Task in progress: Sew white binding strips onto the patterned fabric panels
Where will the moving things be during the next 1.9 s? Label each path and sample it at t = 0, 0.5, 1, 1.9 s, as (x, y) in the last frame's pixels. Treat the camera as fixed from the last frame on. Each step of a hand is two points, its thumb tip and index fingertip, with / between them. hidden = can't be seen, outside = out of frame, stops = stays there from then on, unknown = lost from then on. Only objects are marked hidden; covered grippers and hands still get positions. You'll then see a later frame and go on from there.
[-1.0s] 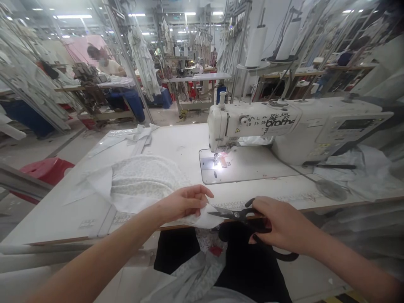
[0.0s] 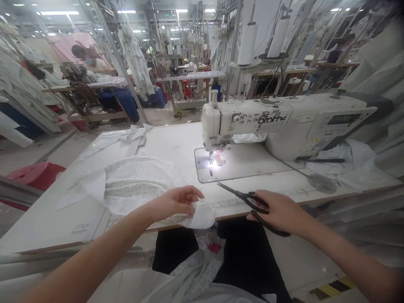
black scissors: (250, 202) (260, 170) stops
patterned fabric panel with white trim: (138, 185) (139, 186) (137, 187) (140, 195)
left hand: (197, 212)/(203, 200) (206, 216)/(210, 201) (203, 221)/(207, 206) (194, 220)/(203, 207)
right hand: (248, 211)/(261, 209) (216, 206)/(213, 206) (208, 208)/(212, 215) (215, 221)/(211, 211)

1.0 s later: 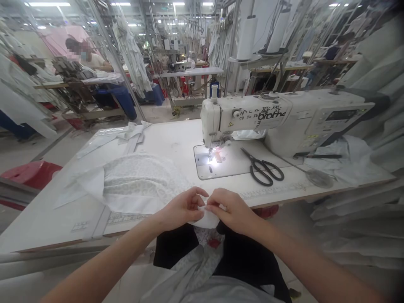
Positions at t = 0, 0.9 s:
patterned fabric panel with white trim: (136, 183) (140, 191)
left hand: (204, 216)/(208, 201) (195, 216)/(204, 202)
right hand: (209, 203)/(213, 210) (216, 216)/(212, 207)

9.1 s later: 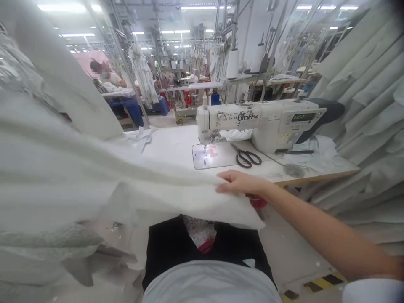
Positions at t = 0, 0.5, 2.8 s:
white patterned fabric panel: (126, 185) (143, 258) (165, 177)
right hand: (218, 194)/(216, 193) (197, 212)/(201, 218) (187, 143)/(178, 141)

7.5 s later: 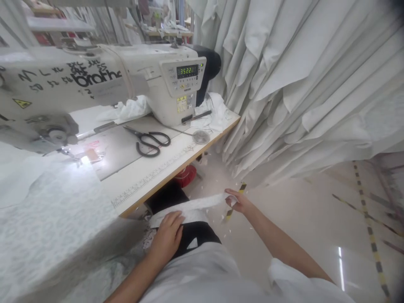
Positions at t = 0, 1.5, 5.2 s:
white patterned fabric panel: (50, 219) (50, 219) (11, 272)
white binding strip: (196, 205) (88, 241) (95, 220)
left hand: (181, 225)/(187, 219) (55, 207)/(71, 206) (70, 188)/(72, 174)
right hand: (222, 189)/(218, 189) (84, 288)/(89, 282) unknown

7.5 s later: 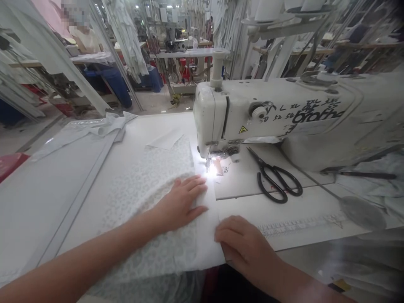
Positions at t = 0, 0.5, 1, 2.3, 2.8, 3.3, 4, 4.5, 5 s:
white patterned fabric panel: (148, 206) (157, 212) (153, 190) (163, 222) (159, 233) (148, 207) (157, 178) (159, 159) (160, 146)
white binding strip: (206, 219) (211, 214) (210, 213) (225, 248) (227, 256) (216, 239) (207, 185) (201, 168) (199, 161)
left hand: (206, 208)/(210, 190) (203, 172)/(200, 164) (181, 244)/(194, 210) outside outside (208, 240)/(212, 220) (202, 219)/(213, 205) (201, 193)/(210, 184) (200, 180)/(209, 172)
right hand: (224, 235)/(217, 248) (218, 189)/(212, 195) (242, 278)/(230, 274) outside outside outside (220, 213)/(214, 221) (214, 183)/(210, 188) (215, 180)/(208, 175)

